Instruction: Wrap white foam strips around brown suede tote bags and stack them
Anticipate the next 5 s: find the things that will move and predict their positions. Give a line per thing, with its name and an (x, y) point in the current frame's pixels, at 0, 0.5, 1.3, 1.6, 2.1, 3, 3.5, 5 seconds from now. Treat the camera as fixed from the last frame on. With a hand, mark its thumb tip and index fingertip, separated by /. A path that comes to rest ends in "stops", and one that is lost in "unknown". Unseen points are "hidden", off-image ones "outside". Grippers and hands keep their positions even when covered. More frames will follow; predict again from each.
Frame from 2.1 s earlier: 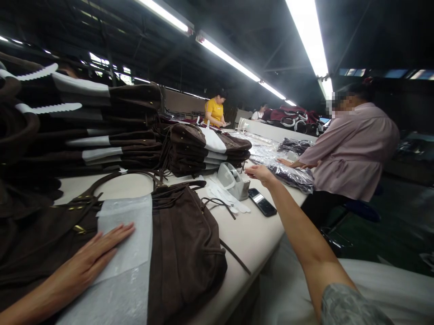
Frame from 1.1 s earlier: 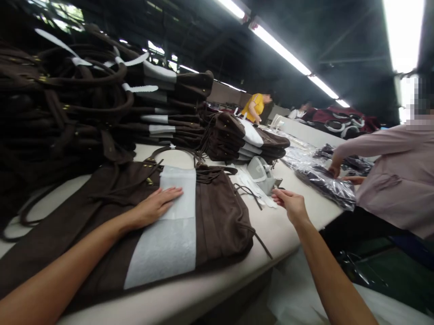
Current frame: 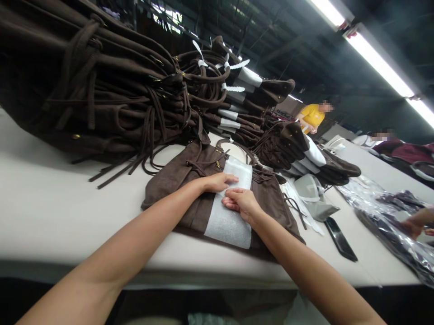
brown suede tote bag with white foam band: (222, 200) (222, 200) (222, 200) (222, 200) (222, 200) (217, 196) (220, 198) (252, 199)
piece of clear tape: (227, 196) (227, 200) (232, 203) (236, 205) (242, 207) hidden hidden hidden
left hand: (225, 187)/(238, 182) (225, 187)/(239, 183) (226, 188)/(238, 183) (230, 187)/(238, 182) (232, 191)/(238, 184) (234, 191)/(235, 183) (232, 191)/(237, 184) (280, 208)/(288, 199)
right hand: (224, 193)/(227, 193) (221, 195)/(227, 197) (230, 208)/(232, 206) (226, 210)/(224, 194) (223, 244)/(229, 211) (279, 211)/(286, 217) (278, 211)/(283, 222) (309, 250)/(314, 235)

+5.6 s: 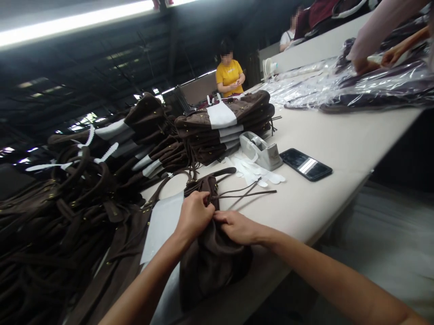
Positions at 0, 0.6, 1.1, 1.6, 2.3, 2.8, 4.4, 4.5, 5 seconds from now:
brown suede tote bag with white foam band: (163, 248) (161, 253) (160, 260) (158, 258) (155, 264) (154, 259) (166, 269) (169, 268) (134, 282)
left hand: (209, 205)/(211, 195) (208, 205)/(212, 197) (201, 207)/(202, 196) (210, 206)/(211, 198) (217, 211)/(217, 207) (220, 208)/(219, 205) outside outside outside
right hand: (224, 226)/(208, 233) (205, 212)/(204, 209) (215, 209)/(211, 207) (211, 226)/(210, 226) (221, 234)/(222, 246) (218, 260)/(225, 232) (157, 286)/(137, 284) (117, 284)/(95, 289) (86, 287)/(87, 295)

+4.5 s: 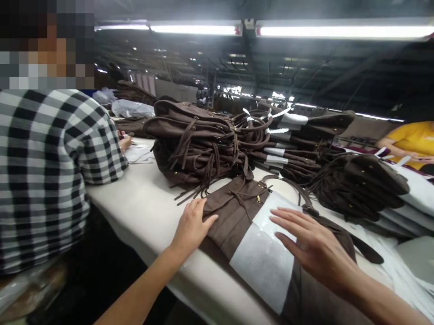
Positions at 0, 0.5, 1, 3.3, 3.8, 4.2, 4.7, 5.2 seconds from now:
brown suede tote bag with white foam band: (268, 248) (256, 230) (266, 236) (342, 268) (353, 278) (373, 292) (306, 263) (296, 266)
left hand: (212, 212)/(209, 199) (209, 215)/(212, 209) (208, 217)/(204, 233) unknown
right hand: (281, 233)/(269, 219) (229, 196)/(224, 198) (223, 202)/(237, 205) outside outside/(407, 309) outside outside (328, 317)/(322, 298)

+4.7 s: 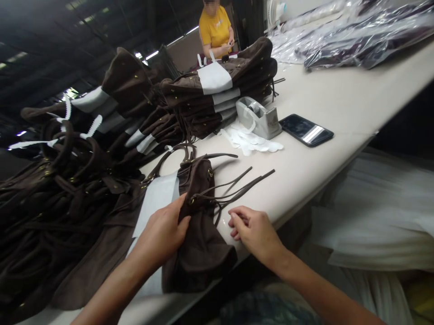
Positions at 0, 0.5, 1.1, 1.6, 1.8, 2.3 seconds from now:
brown suede tote bag with white foam band: (156, 233) (149, 246) (145, 251) (136, 252) (139, 251) (134, 251)
left hand: (188, 215)/(194, 195) (167, 222)/(175, 201) (155, 228)/(163, 209) (177, 273)/(152, 225) (178, 271)/(168, 228) (214, 282)/(191, 247)
right hand: (230, 215)/(226, 221) (209, 226)/(205, 218) (188, 259)/(189, 273) (187, 242)/(202, 236) (194, 249)/(197, 237) (196, 249)/(210, 243)

